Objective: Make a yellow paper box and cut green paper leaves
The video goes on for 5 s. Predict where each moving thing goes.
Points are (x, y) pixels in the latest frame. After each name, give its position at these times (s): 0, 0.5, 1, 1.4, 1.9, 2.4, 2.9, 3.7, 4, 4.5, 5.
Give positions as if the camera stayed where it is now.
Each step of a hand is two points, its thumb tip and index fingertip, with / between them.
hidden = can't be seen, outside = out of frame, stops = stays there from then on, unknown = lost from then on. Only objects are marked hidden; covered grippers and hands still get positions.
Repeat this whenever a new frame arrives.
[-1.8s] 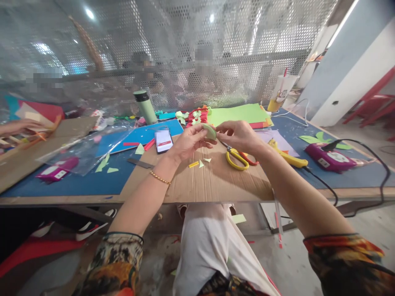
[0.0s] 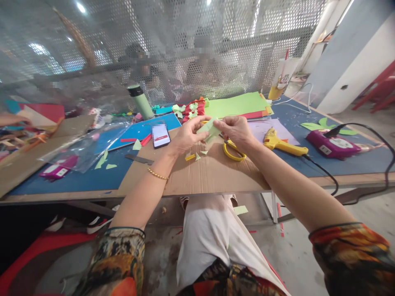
left hand: (213, 134)/(212, 120) (210, 124)/(204, 123) (209, 130)/(202, 125) (211, 125)/(203, 128) (211, 124)/(202, 131) (214, 128)/(205, 133) (216, 125)/(203, 136) (214, 129)/(207, 132) (212, 128)/(205, 133) (215, 129)/(207, 133) (211, 126)/(205, 130)
right hand: (208, 118)/(223, 131) (211, 119)/(224, 132) (206, 122)/(217, 134) (205, 130)/(216, 133) (202, 139)/(212, 140) (205, 134)/(213, 138) (202, 139)/(213, 141) (204, 133)/(214, 139) (203, 129)/(217, 140) (204, 128)/(220, 139) (203, 136)/(218, 139)

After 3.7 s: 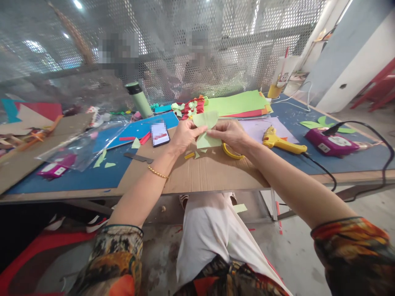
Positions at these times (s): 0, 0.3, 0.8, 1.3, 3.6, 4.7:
folded light green paper cutout: (207, 130) (206, 129) (206, 128) (203, 125) (171, 105) (180, 108)
scissors with yellow and red handles: (231, 150) (231, 150) (231, 150) (231, 150) (238, 132) (220, 133)
left hand: (213, 127)/(207, 130) (212, 127)/(205, 131) (214, 127)/(206, 131) (210, 125)/(205, 129) (179, 108)/(175, 108) (182, 110)/(179, 112)
right hand: (203, 131)/(214, 138) (203, 127)/(217, 138) (203, 126)/(220, 137) (202, 135)/(218, 138) (231, 139)/(237, 134) (206, 137)/(217, 137)

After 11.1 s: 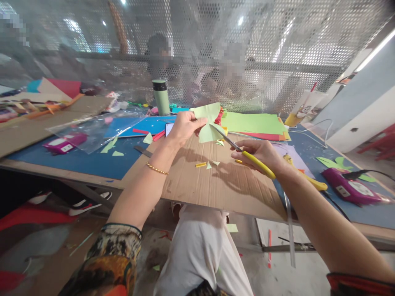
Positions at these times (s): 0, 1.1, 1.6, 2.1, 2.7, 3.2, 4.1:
folded light green paper cutout: (207, 122) (207, 122) (208, 122) (200, 110) (221, 122) (225, 123) (223, 127)
scissors with yellow and red handles: (243, 153) (243, 153) (243, 153) (256, 139) (248, 139) (254, 137) (255, 134)
left hand: (209, 120)/(204, 125) (214, 118)/(203, 124) (215, 118)/(204, 125) (203, 107)/(198, 114) (226, 117)/(217, 127) (228, 119)/(221, 129) (222, 129)/(217, 135)
right hand: (226, 157)/(229, 153) (226, 155)/(231, 154) (225, 156)/(230, 154) (238, 136)/(244, 140) (230, 132)/(241, 127) (235, 135)/(243, 127) (233, 136)/(243, 127)

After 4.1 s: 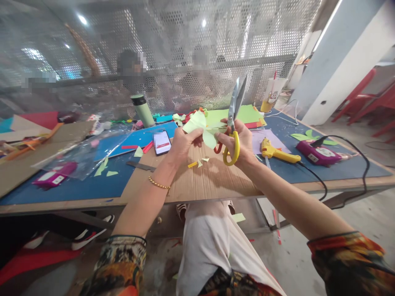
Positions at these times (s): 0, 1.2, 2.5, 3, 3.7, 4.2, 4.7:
folded light green paper cutout: (204, 127) (192, 118) stops
scissors with yellow and red handles: (232, 127) (248, 161) (225, 159) (225, 159) (224, 158) (226, 158) (227, 156)
left hand: (204, 129)/(201, 135) (192, 121)/(188, 125) stops
right hand: (214, 133)/(221, 123) (232, 157)/(236, 167) (212, 157)/(211, 161) (211, 156)/(210, 161) (208, 157)/(212, 162) (207, 158)/(213, 161) (210, 157)/(212, 159)

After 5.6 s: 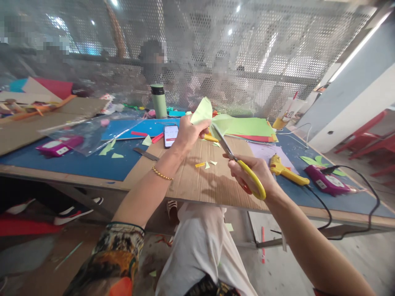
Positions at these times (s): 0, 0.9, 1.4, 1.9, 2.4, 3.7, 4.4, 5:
folded light green paper cutout: (209, 118) (212, 120) (212, 120) (213, 121) (213, 121) (205, 118) (217, 139) (220, 154)
scissors with yellow and red handles: (238, 163) (238, 163) (237, 162) (237, 163) (238, 163) (250, 166) (232, 164) (238, 166)
left hand: (211, 121)/(208, 125) (214, 122)/(209, 125) (213, 121)/(210, 126) (214, 122)/(211, 126) (214, 122)/(212, 125) (208, 122)/(204, 123) (217, 142)/(207, 138) (217, 156)/(209, 153)
right hand: (222, 160)/(220, 161) (223, 159)/(220, 158) (222, 157)/(220, 160) (223, 156)/(225, 169) (223, 155)/(233, 174) (236, 162)/(232, 165) (228, 161)/(229, 163) (216, 142)/(224, 146)

